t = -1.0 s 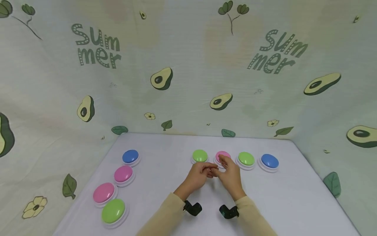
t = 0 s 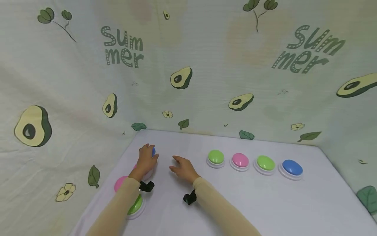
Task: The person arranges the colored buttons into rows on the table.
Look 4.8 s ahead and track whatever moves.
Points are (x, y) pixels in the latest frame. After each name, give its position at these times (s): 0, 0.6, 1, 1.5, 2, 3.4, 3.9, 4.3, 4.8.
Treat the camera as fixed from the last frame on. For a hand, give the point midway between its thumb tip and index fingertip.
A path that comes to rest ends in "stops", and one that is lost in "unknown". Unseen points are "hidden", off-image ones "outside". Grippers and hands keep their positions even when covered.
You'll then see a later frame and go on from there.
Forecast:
blue button with white base: (153, 152) (153, 153) (162, 158) (165, 162) (172, 163) (216, 179) stops
left hand: (155, 152) (152, 154) (159, 159) (161, 164) (169, 166) (214, 183) (214, 183) (213, 183) (208, 180)
right hand: (171, 163) (167, 162) (169, 162) (170, 163) (176, 166) (222, 184) (223, 184) (222, 184) (221, 179)

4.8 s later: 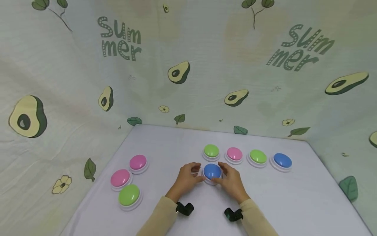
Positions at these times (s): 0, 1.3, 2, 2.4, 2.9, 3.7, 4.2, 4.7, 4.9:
magenta button with white base: (138, 163) (138, 163) (147, 166) (155, 167) (159, 166) (176, 167) (195, 169) (217, 173) (224, 175)
left hand: (204, 173) (134, 171) (141, 172) (148, 174) (153, 171) (172, 171) (191, 173) (214, 176) (222, 180)
right hand: (217, 172) (162, 176) (155, 172) (159, 170) (162, 169) (179, 169) (198, 172) (222, 176) (229, 179)

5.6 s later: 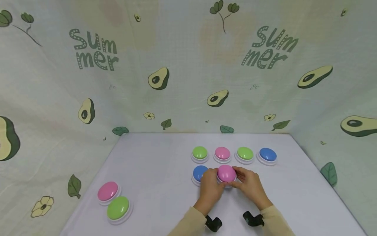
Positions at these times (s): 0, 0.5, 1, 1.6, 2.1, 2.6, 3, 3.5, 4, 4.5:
pink button with white base: (108, 192) (108, 192) (108, 192) (108, 192) (108, 192) (108, 192) (108, 192) (107, 191) (115, 185) (142, 178)
left hand: (225, 179) (227, 180) (227, 180) (227, 178) (226, 178) (205, 180) (159, 182) (102, 190) (111, 192) (138, 183)
right hand: (233, 177) (234, 178) (234, 177) (233, 177) (235, 174) (210, 172) (180, 174) (157, 179) (156, 181) (161, 179)

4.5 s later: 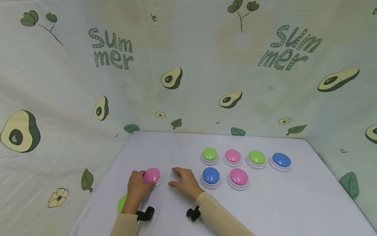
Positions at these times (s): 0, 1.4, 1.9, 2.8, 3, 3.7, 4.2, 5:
pink button with white base: (152, 176) (167, 176) (176, 172) (214, 168) (223, 169) (256, 176) (273, 181) (266, 179)
left hand: (148, 181) (163, 180) (173, 176) (211, 171) (220, 172) (254, 179) (267, 184) (267, 188)
right hand: (170, 179) (171, 178) (181, 174) (219, 171) (230, 172) (263, 180) (280, 186) (273, 183)

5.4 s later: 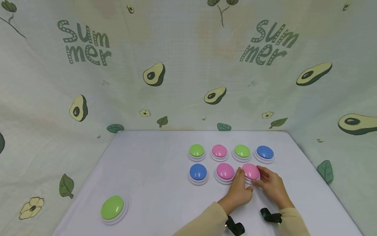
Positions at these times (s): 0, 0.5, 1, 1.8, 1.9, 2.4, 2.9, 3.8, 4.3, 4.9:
green button with white base: (112, 208) (112, 208) (112, 208) (112, 208) (112, 208) (112, 208) (116, 205) (132, 194) (139, 192) (158, 180)
left hand: (252, 180) (252, 181) (251, 178) (197, 183) (186, 185) (122, 197) (111, 212) (127, 202) (134, 198) (154, 185)
right hand: (257, 176) (257, 176) (259, 175) (196, 182) (186, 185) (142, 200) (140, 204) (138, 197) (143, 195) (162, 183)

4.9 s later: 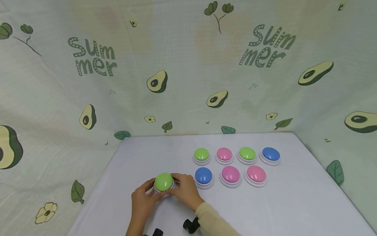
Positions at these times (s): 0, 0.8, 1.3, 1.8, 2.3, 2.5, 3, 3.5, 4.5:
green button with white base: (164, 183) (192, 170) (216, 165) (242, 164) (265, 167) (275, 169) (282, 174) stops
left hand: (160, 188) (188, 174) (212, 169) (239, 168) (265, 173) (276, 178) (289, 189) (291, 189) (286, 189)
right hand: (168, 186) (197, 173) (222, 169) (251, 169) (274, 172) (284, 173) (293, 177) stops

